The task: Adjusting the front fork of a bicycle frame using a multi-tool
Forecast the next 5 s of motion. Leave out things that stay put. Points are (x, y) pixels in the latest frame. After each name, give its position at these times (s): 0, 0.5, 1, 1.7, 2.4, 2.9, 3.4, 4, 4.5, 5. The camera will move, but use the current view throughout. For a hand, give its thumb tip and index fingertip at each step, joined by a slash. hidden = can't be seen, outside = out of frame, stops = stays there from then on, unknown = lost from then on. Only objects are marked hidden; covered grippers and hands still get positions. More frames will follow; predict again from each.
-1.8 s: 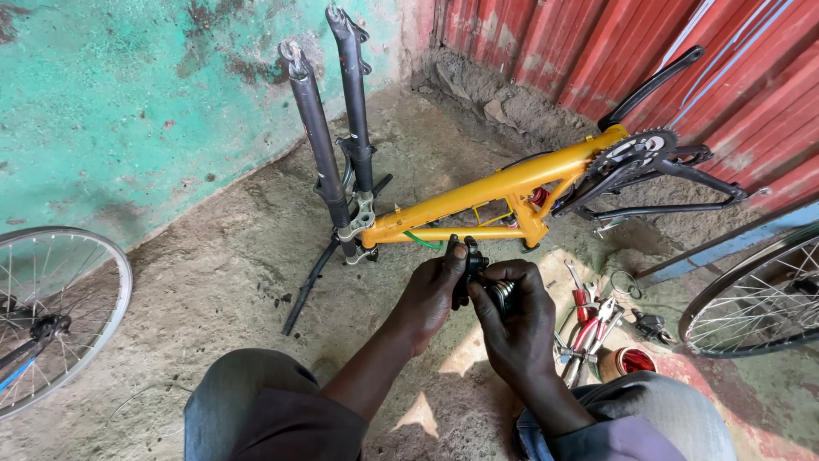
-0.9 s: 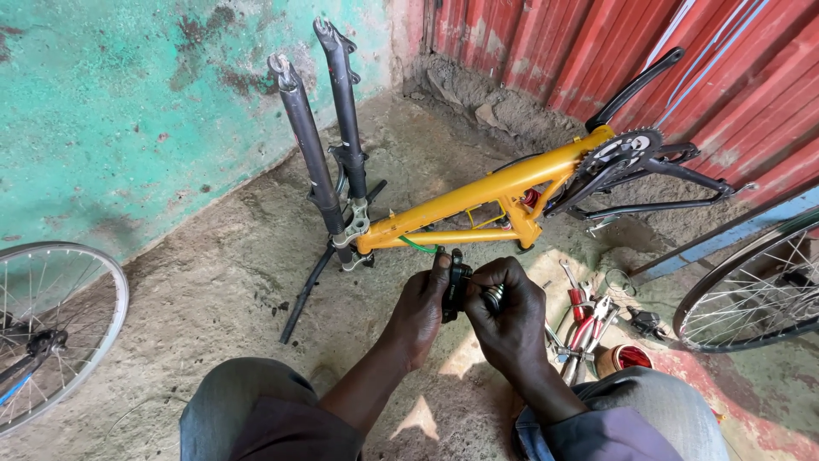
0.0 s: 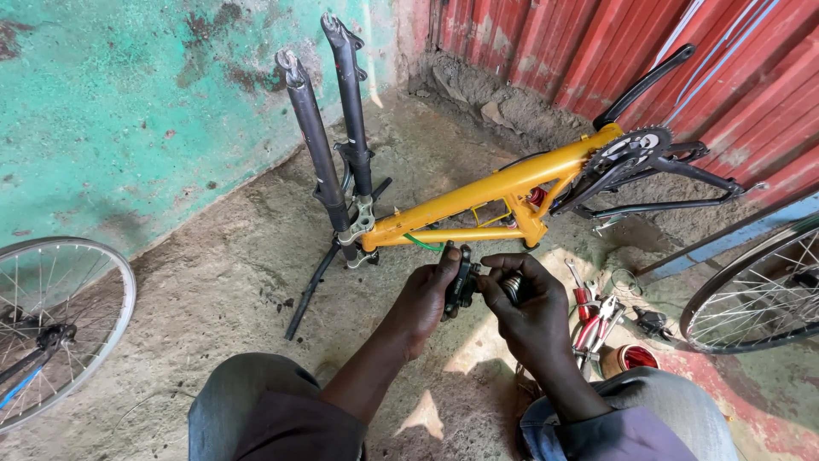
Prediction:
black brake caliper: (459, 279) (455, 282) (448, 279) (453, 282) (453, 284) (442, 271) (432, 263) (412, 191) (408, 182) (406, 171)
folding hex key multi-tool: (509, 289) (503, 307) (506, 295) (499, 306) (503, 291) (502, 327) (493, 335) (458, 248) (449, 228) (456, 225)
left hand: (454, 251)/(468, 290) (450, 246)/(475, 282) (442, 248)/(467, 284) (453, 248)/(474, 270) (464, 253)/(464, 277) (460, 271)/(449, 280) (456, 270)/(437, 269) (430, 192)/(417, 203) (430, 178)/(417, 197) (430, 159)/(418, 187)
right hand: (483, 279)/(488, 264) (498, 261)/(491, 264) (497, 268)/(499, 264) (496, 265)/(486, 264) (482, 283)/(478, 277) (475, 296)/(487, 293) (460, 307)/(457, 300) (439, 207)/(433, 229) (417, 232)/(447, 207) (448, 184)/(433, 213)

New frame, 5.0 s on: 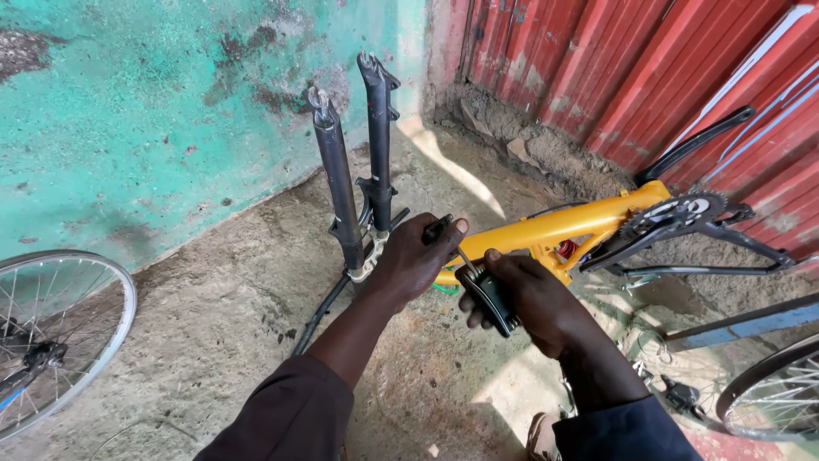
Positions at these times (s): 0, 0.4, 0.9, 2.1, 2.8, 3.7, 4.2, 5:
black brake caliper: (436, 232) (450, 242) (441, 231) (447, 239) (450, 256) (449, 241) (445, 237) (448, 250)
folding hex key multi-tool: (488, 298) (491, 296) (494, 295) (494, 300) (492, 272) (492, 301) stops
left hand: (465, 223)/(448, 248) (435, 212)/(447, 245) (460, 227)/(450, 243) (458, 220)/(455, 242) (458, 224)/(446, 255) (465, 232)/(452, 251) (460, 231)/(455, 245) (446, 229)/(440, 253)
right hand: (483, 252)/(461, 280) (461, 294)/(483, 269) (498, 252)/(466, 272) (492, 255)/(469, 280) (467, 284)/(476, 257) (477, 267)/(461, 256) (487, 276)/(465, 280) (496, 266)/(464, 281)

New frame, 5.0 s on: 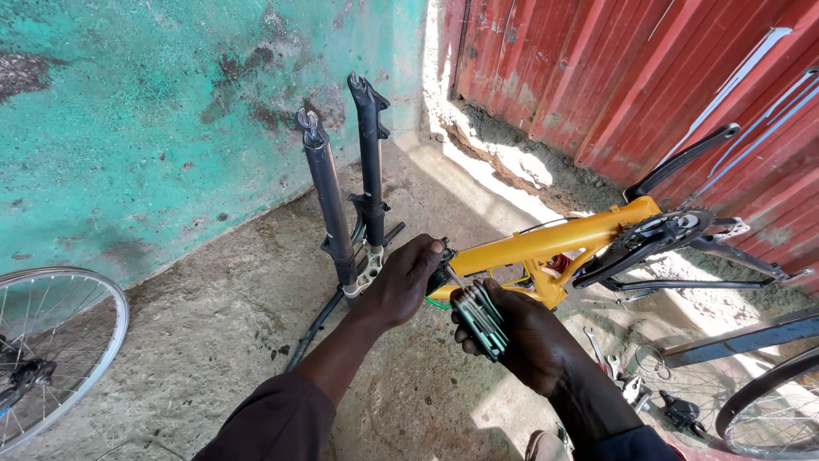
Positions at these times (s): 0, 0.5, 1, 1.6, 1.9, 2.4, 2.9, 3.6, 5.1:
black brake caliper: (440, 265) (438, 256) (430, 253) (434, 255) (429, 252) (432, 253) (433, 256) (441, 266) (441, 266)
folding hex key multi-tool: (480, 320) (489, 318) (478, 320) (471, 321) (465, 323) (475, 315) (471, 322) (482, 313) (486, 301)
left hand: (438, 244)/(432, 267) (453, 252)/(447, 262) (450, 253)/(437, 264) (453, 255)/(444, 263) (448, 249)/(436, 263) (453, 254)/(439, 264) (454, 254)/(443, 265) (437, 243)/(432, 267) (437, 243)/(432, 268)
right hand: (488, 281)/(456, 296) (505, 265)/(455, 300) (482, 290)/(458, 301) (449, 333)/(479, 313) (469, 306)/(445, 303) (458, 321)/(472, 304) (461, 307)/(467, 297) (458, 316)/(481, 298) (469, 294)/(464, 308)

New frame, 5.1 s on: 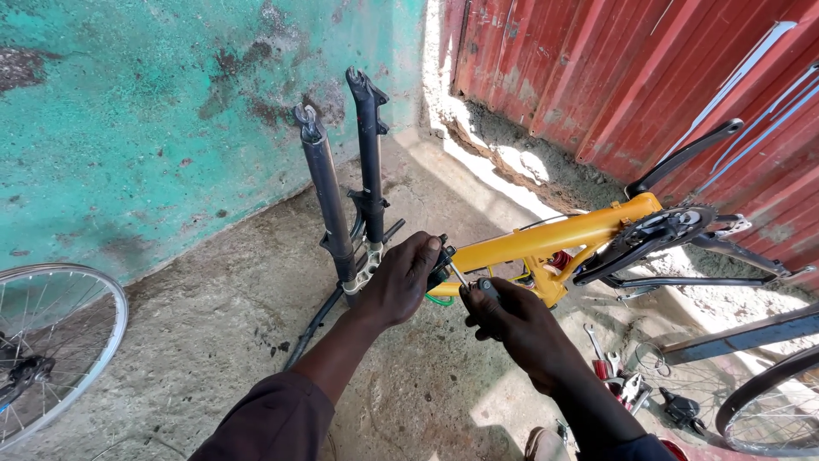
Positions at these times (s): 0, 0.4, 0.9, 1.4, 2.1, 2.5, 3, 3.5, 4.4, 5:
black brake caliper: (440, 262) (449, 265) (444, 266) (446, 269) (441, 248) (414, 233) (439, 264) (439, 279) (436, 264) (440, 276)
folding hex key multi-tool: (486, 298) (486, 329) (479, 300) (483, 328) (487, 325) (491, 310) (465, 304) (473, 304) (472, 317) (473, 320)
left hand: (436, 240)/(431, 265) (449, 249)/(451, 265) (447, 246)/(440, 265) (448, 248)/(451, 254) (450, 249)/(443, 247) (402, 211)/(414, 215) (440, 218)/(432, 251) (453, 231)/(439, 258) (452, 236)/(427, 246) (459, 240)/(438, 253)
right hand: (469, 291)/(464, 305) (489, 281)/(464, 305) (461, 302)/(473, 293) (487, 282)/(458, 312) (487, 281)/(461, 306) (501, 272)/(456, 277) (455, 314)/(451, 282) (476, 314)/(454, 287) (449, 342)/(481, 306) (450, 345)/(463, 307)

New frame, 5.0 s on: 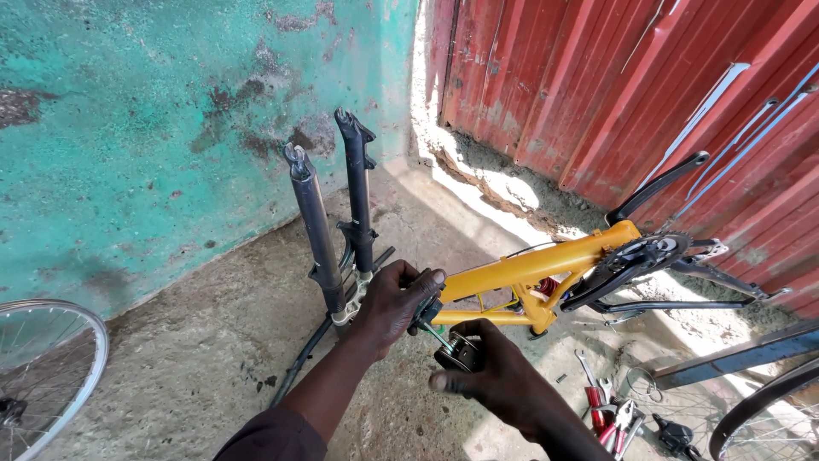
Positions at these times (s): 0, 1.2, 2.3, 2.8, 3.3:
black brake caliper: (425, 309) (415, 297) (427, 292) (433, 293) (425, 302)
folding hex key multi-tool: (458, 352) (462, 346) (480, 331) (469, 348) (477, 349)
left hand: (442, 273)/(423, 286) (397, 257)/(415, 269) (418, 263)/(435, 248) (418, 264)/(445, 266) (422, 277)/(445, 277)
right hand: (435, 380)/(448, 339) (460, 338)/(452, 337) (460, 328)/(454, 323) (456, 335)/(449, 347) (457, 344)/(457, 358)

